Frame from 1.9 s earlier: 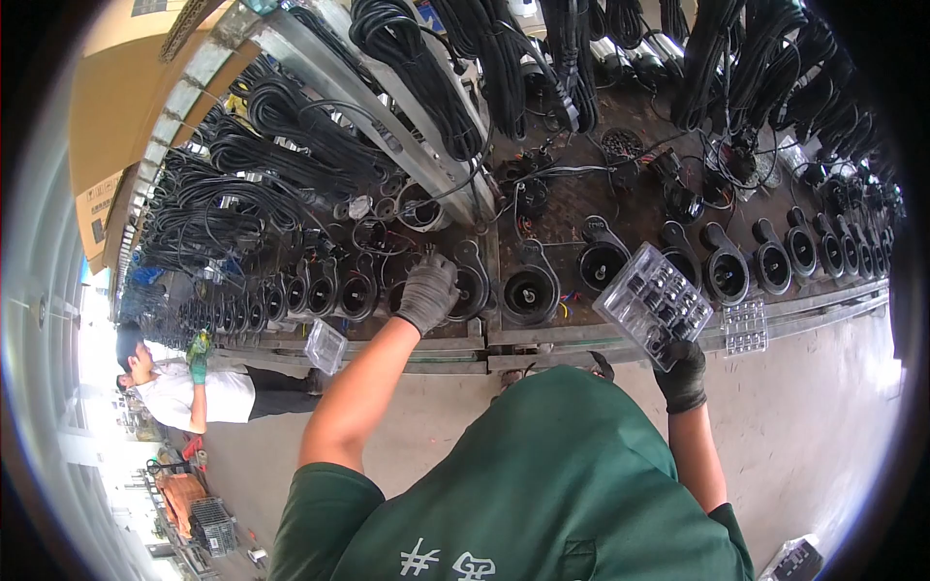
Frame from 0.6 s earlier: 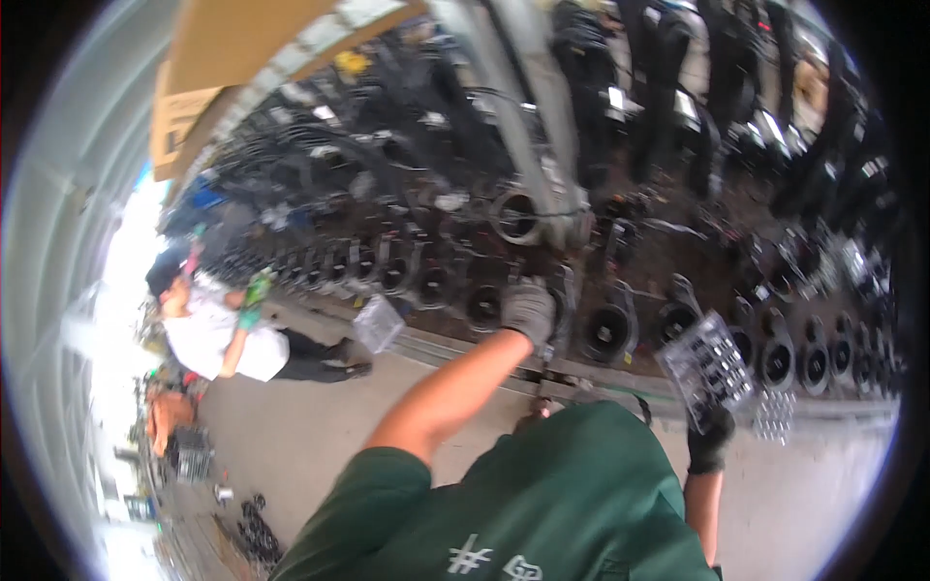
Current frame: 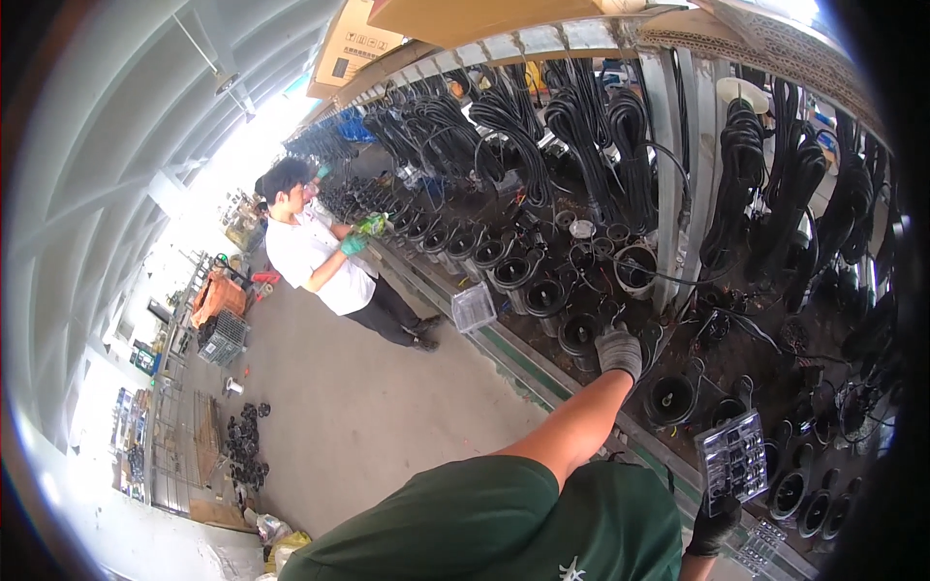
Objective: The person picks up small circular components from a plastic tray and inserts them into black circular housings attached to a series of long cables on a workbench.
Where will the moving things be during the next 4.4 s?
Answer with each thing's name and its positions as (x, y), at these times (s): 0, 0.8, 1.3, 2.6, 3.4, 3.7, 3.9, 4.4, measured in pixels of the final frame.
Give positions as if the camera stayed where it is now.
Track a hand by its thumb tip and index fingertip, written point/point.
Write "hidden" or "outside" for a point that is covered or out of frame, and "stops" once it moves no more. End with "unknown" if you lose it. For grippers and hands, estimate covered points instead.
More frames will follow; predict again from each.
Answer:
clear plastic tray with black and silver rings: (732, 460) (730, 463) (732, 462) (734, 458) (725, 454) (727, 458) (724, 455) (715, 446)
left hand: (626, 345)/(623, 337) (623, 348)/(617, 332) (621, 355)/(615, 346) (615, 355)/(621, 351) (614, 356)/(617, 348) (610, 352)/(614, 348) (625, 359)/(632, 346) (686, 477)/(690, 468)
right hand: (714, 499)/(714, 503) (730, 501)/(737, 469) (729, 507)/(743, 464) (733, 502)/(744, 457) (723, 500)/(732, 454) (724, 504)/(733, 458) (721, 497)/(731, 456) (711, 485)/(720, 444)

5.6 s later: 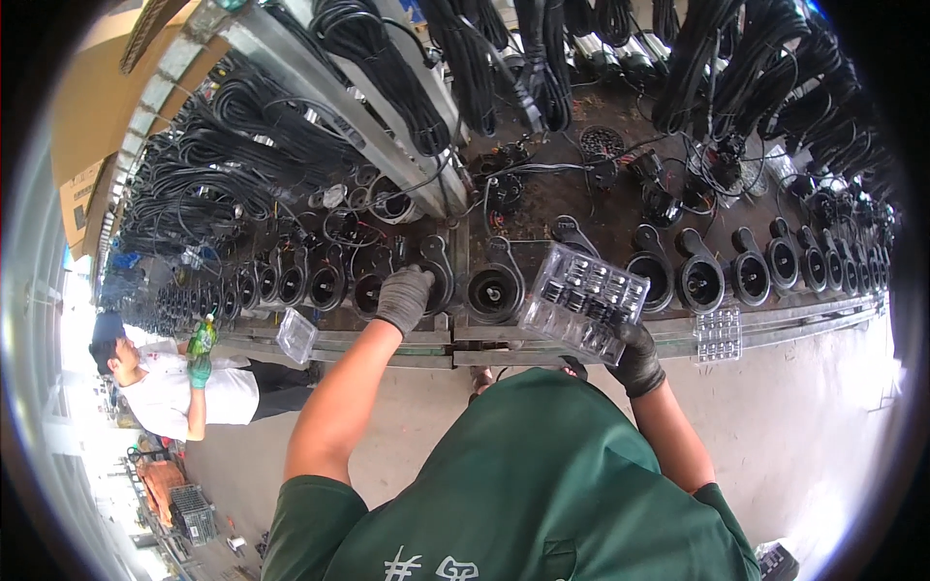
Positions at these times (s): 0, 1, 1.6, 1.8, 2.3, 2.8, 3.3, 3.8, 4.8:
clear plastic tray with black and silver rings: (584, 302) (588, 330) (593, 343) (590, 347) (607, 330) (622, 341) (617, 347) (615, 347) (631, 320)
left hand: (423, 287)/(426, 284) (563, 320)/(571, 279) (567, 329)/(574, 305) (562, 337)/(573, 314) (473, 271)/(484, 271) (493, 289)/(495, 281) (492, 294)/(496, 290) (490, 295)/(494, 292) (622, 322)/(629, 275)
right hand: (626, 333)/(594, 294) (635, 342)/(589, 303) (631, 361)/(590, 319) (632, 360)/(588, 320) (652, 345)/(620, 302) (666, 364)/(644, 316) (658, 370)/(636, 326) (657, 371)/(633, 327) (669, 328)/(633, 301)

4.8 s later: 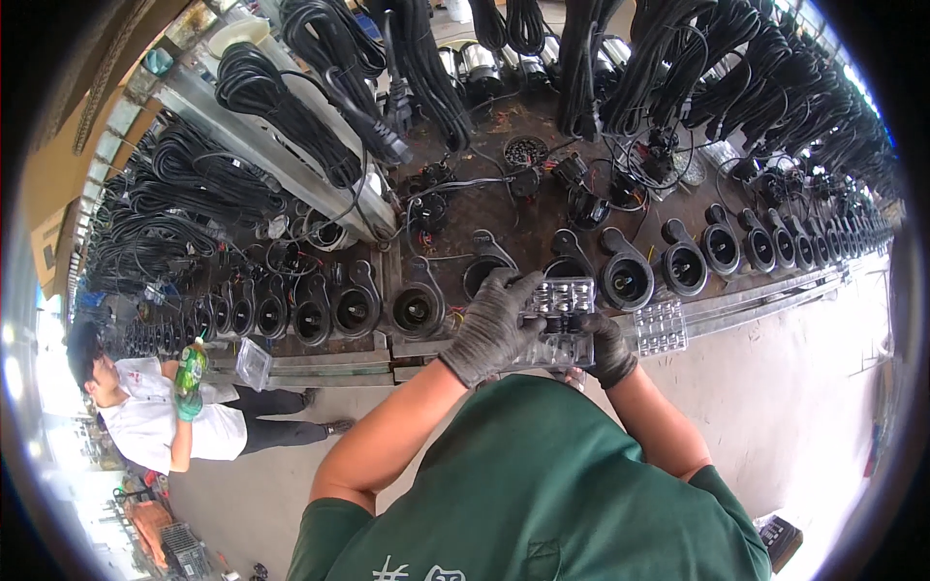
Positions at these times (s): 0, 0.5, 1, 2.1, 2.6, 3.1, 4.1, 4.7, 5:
clear plastic tray with black and silver rings: (548, 321) (571, 323) (601, 307) (621, 300) (628, 295) (630, 297) (622, 313) (665, 313) (677, 316)
left hand: (537, 324)/(538, 277) (557, 318)/(558, 286) (482, 278)/(474, 279) (475, 288)/(476, 280) (470, 289)/(474, 283) (467, 289)/(473, 283) (624, 311)/(629, 279) (555, 272)/(551, 270) (550, 280)/(550, 275)
right hand: (587, 324)/(551, 301) (608, 328)/(577, 295) (643, 310)/(611, 285) (666, 305)/(632, 275) (675, 302)/(642, 268) (673, 300)/(639, 282) (650, 319)/(630, 301) (699, 320)/(676, 298) (711, 323)/(686, 305)

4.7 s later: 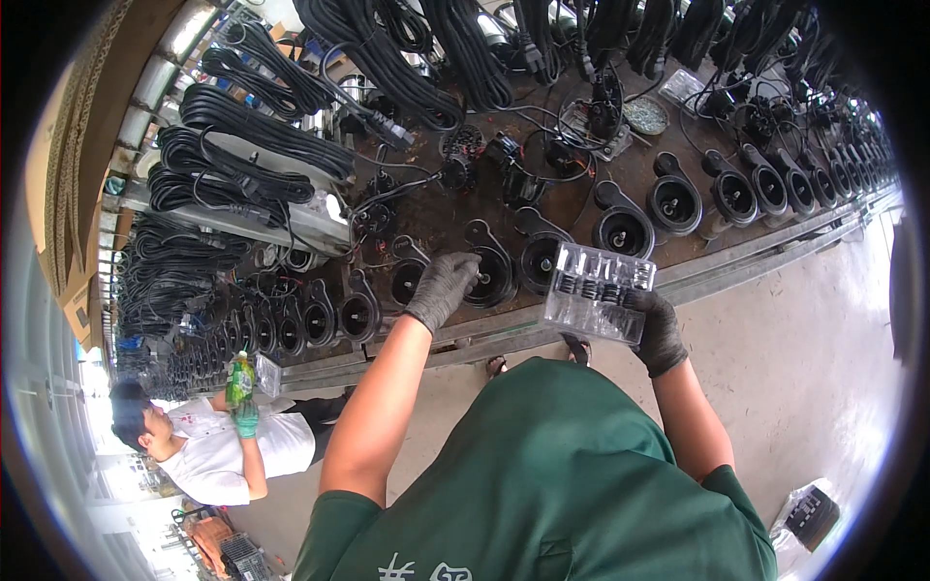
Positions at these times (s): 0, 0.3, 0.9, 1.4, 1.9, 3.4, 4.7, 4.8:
clear plastic tray with black and silver rings: (599, 293) (616, 295) (617, 290) (611, 285) (596, 292) (586, 299) (689, 308) (688, 314)
left hand: (476, 263)/(479, 260) (480, 270)/(484, 264) (478, 277)/(478, 271) (476, 278)/(478, 270) (480, 277)/(482, 268) (525, 254)/(514, 230) (546, 268)/(543, 252) (543, 269)/(541, 254)
right hand: (639, 298)/(616, 273) (656, 300)/(630, 280) (656, 298)/(628, 273) (653, 294)/(623, 270) (632, 298)/(613, 263) (611, 313)/(599, 280) (713, 331)/(699, 301) (712, 335)/(700, 303)

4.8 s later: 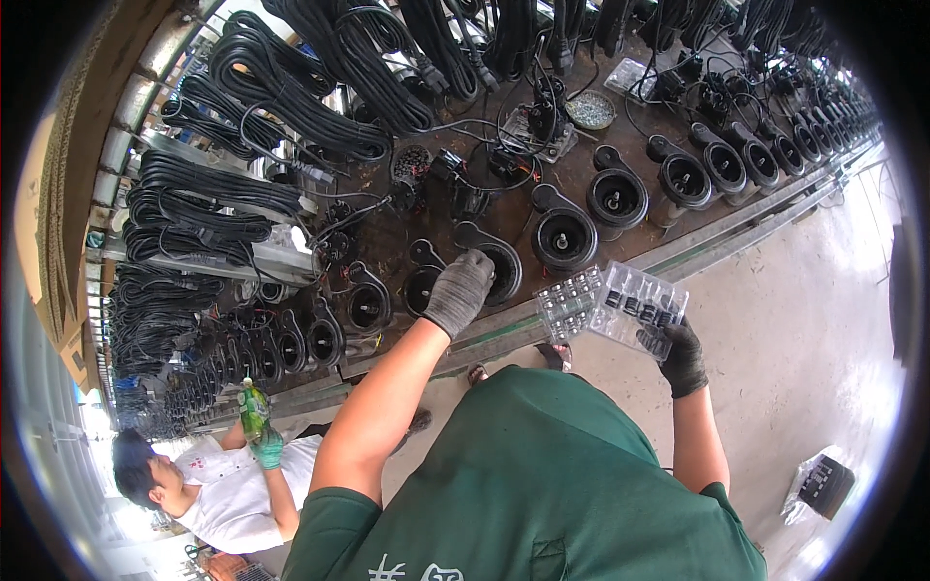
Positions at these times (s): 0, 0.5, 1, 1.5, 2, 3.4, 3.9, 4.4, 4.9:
clear plastic tray with black and silver rings: (638, 309) (526, 338) (457, 357) (459, 350) (447, 344) stops
clear plastic tray with silver rings: (571, 304) (571, 304) (571, 304) (571, 304) (571, 304) (593, 296) (620, 275) (620, 276) (614, 281)
left hand: (491, 280)/(487, 266) (487, 276)/(493, 269) (486, 281)/(499, 267) (501, 270)/(503, 267) (495, 268)/(502, 261) (566, 300)/(551, 280) (555, 237)/(548, 233) (557, 241)/(549, 230) (549, 250)/(545, 243)
right hand: (672, 327)/(658, 295) (555, 343)/(545, 325) (464, 347)/(463, 342) (489, 347)/(482, 338) (566, 351)/(568, 334) (618, 288)/(617, 276) (643, 269)/(640, 256) (633, 261)/(620, 247) (621, 269)/(613, 265)

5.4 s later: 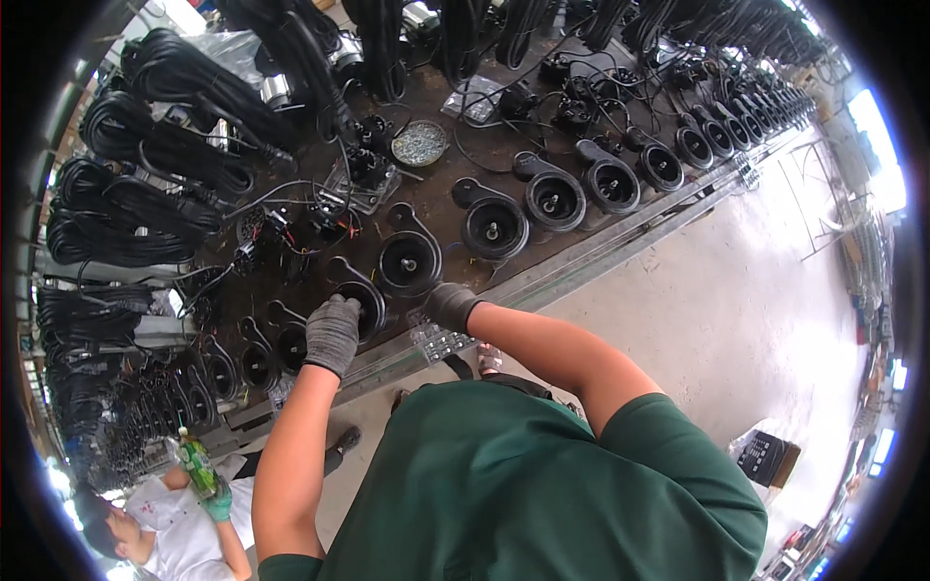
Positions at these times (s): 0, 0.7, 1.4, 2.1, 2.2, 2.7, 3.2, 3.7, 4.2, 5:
clear plastic tray with silver rings: (440, 333) (450, 328) (459, 322) stops
small silver circular component: hidden hidden hidden (431, 309) (436, 306) (412, 258) hidden hidden hidden hidden
small silver circular component: hidden hidden hidden (484, 290) (489, 291) (516, 306) (524, 312) (532, 319) (536, 318) (519, 297)
left hand: (349, 313)/(351, 312) (389, 328)/(387, 313) (434, 318)/(434, 299) (439, 316)/(431, 300) (436, 316)/(430, 299) (407, 253)/(406, 257) (408, 264)/(411, 252) (413, 263)/(411, 257) (414, 256)/(414, 255) (498, 299)/(494, 267)
right hand: (427, 308)/(423, 308) (449, 305)/(434, 300) (464, 312)/(455, 296) (484, 296)/(479, 287) (484, 305)/(481, 290) (513, 316)/(511, 304) (540, 316)/(527, 313) (544, 313)/(531, 310) (540, 323)/(532, 311) (538, 289)/(531, 260)

